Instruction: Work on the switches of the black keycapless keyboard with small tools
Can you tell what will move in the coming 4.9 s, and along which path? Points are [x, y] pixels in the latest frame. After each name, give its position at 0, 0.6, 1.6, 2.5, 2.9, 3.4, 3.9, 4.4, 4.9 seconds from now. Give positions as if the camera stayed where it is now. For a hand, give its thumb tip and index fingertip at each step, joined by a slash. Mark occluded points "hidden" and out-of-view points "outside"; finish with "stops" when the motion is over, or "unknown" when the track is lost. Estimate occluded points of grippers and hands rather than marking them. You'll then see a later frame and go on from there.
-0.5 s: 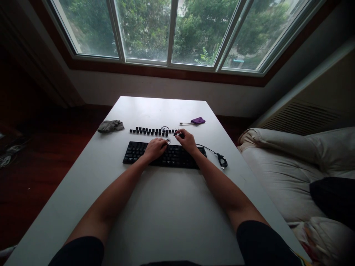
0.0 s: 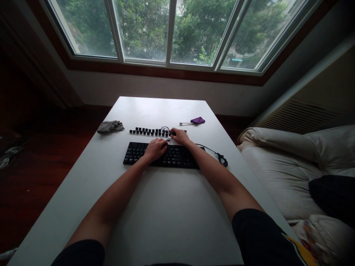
black keycap puller with wire end: [175, 134] [175, 133] [178, 134] [172, 141] [171, 142] [172, 141] [175, 138] stops
right hand: [172, 136]/[170, 133] [172, 137]/[170, 133] [176, 137]/[174, 135] [172, 144]/[170, 142] [172, 145]/[171, 144] [174, 141]/[174, 141] [175, 138]/[176, 137] [172, 140]/[174, 139] [171, 140]/[174, 139]

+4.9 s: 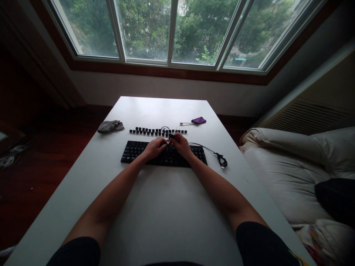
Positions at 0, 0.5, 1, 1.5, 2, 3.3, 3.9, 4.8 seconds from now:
black keycap puller with wire end: [172, 137] [172, 136] [173, 138] [184, 132] [185, 132] [184, 132] [169, 144] [168, 144]
left hand: [166, 145]/[167, 144] [165, 145]/[167, 143] [168, 148]/[169, 145] [167, 148]/[170, 145] [168, 150]/[170, 148] [162, 146]/[169, 142] [159, 142]/[161, 143] [159, 143]/[161, 143]
right hand: [170, 140]/[172, 139] [170, 140]/[172, 138] [172, 140]/[173, 140] [183, 134]/[184, 135] [183, 133]/[185, 135] [181, 134]/[180, 135] [169, 148]/[169, 146] [170, 148]/[167, 146]

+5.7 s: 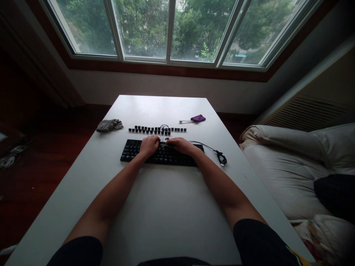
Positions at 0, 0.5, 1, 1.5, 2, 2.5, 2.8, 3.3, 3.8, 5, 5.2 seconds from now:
black keycap puller with wire end: [166, 143] [168, 140] [177, 130] [176, 131] [175, 132] [177, 131] [180, 128] [191, 141] [188, 147] [180, 137] [179, 135]
left hand: [158, 141]/[160, 142] [160, 142]/[160, 142] [161, 142]/[158, 141] [159, 140]/[157, 140] [159, 140]/[157, 141] [159, 140]/[158, 141] [160, 141]/[158, 141] [169, 152]/[167, 148] [173, 158]/[171, 147] [174, 161]/[173, 148] [175, 161]/[174, 148]
right hand: [170, 147]/[164, 145] [170, 144]/[168, 141] [177, 132]/[177, 129] [174, 135]/[173, 131] [174, 135]/[173, 131] [174, 134]/[174, 130] [180, 132]/[178, 131] [191, 146]/[184, 146] [185, 148]/[182, 143] [183, 133]/[178, 135] [182, 134]/[180, 134]

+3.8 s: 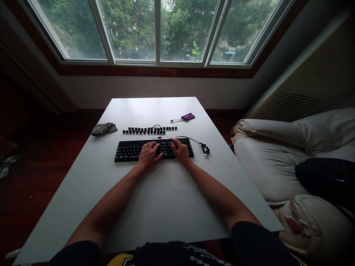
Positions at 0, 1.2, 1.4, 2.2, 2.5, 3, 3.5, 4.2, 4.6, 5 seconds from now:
black keycap puller with wire end: [175, 143] [168, 134] [168, 133] [168, 135] [169, 135] [166, 135] [165, 138] [165, 139] [164, 138] [171, 131]
right hand: [173, 143]/[171, 140] [170, 131]/[166, 133] [170, 132]/[168, 132] [168, 132]/[168, 133] [169, 132]/[168, 133] [165, 135]/[165, 135] [164, 138]/[165, 139] [163, 140]/[165, 139] [163, 138]/[164, 138] [172, 124]/[171, 127]

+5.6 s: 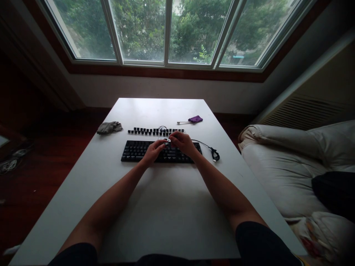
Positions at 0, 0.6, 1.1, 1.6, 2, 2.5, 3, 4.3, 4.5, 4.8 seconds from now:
black keycap puller with wire end: [171, 139] [173, 140] [181, 135] [170, 142] [169, 144] [179, 133] [179, 133] [183, 134] stops
left hand: [165, 145]/[168, 142] [165, 145]/[166, 140] [164, 145]/[163, 137] [166, 149]/[162, 134] [166, 149]/[162, 133] [168, 154]/[169, 144] [171, 160]/[172, 149] [168, 159]/[170, 149] [169, 157]/[170, 148] [172, 162]/[172, 148]
right hand: [171, 138]/[170, 139] [173, 139]/[171, 140] [181, 130]/[178, 136] [170, 145]/[168, 141] [169, 147]/[166, 143] [177, 136]/[176, 133] [177, 135]/[177, 132] [181, 135]/[179, 131] [182, 134]/[183, 131] [181, 134]/[185, 134]

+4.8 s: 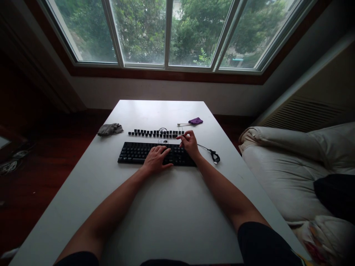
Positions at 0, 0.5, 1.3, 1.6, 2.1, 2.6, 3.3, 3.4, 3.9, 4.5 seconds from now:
black keycap puller with wire end: [184, 137] [182, 136] [181, 139] [181, 141] [179, 146] [178, 145] [185, 138] [182, 140] [173, 143] [173, 143]
left hand: [172, 164]/[172, 149] [172, 165]/[173, 150] [173, 165]/[173, 153] [173, 165]/[173, 153] [173, 166]/[173, 153] [173, 166]/[174, 153] [172, 165]/[174, 152] [173, 164]/[173, 152] [167, 153]/[167, 149] [166, 154]/[167, 151]
right hand: [181, 136]/[185, 135] [184, 136]/[182, 133] [181, 135]/[180, 140] [181, 135]/[181, 140] [175, 146]/[176, 147] [175, 146]/[175, 145] [180, 139]/[180, 139] [179, 139]/[179, 140] [173, 143]/[173, 143] [170, 147]/[170, 146]

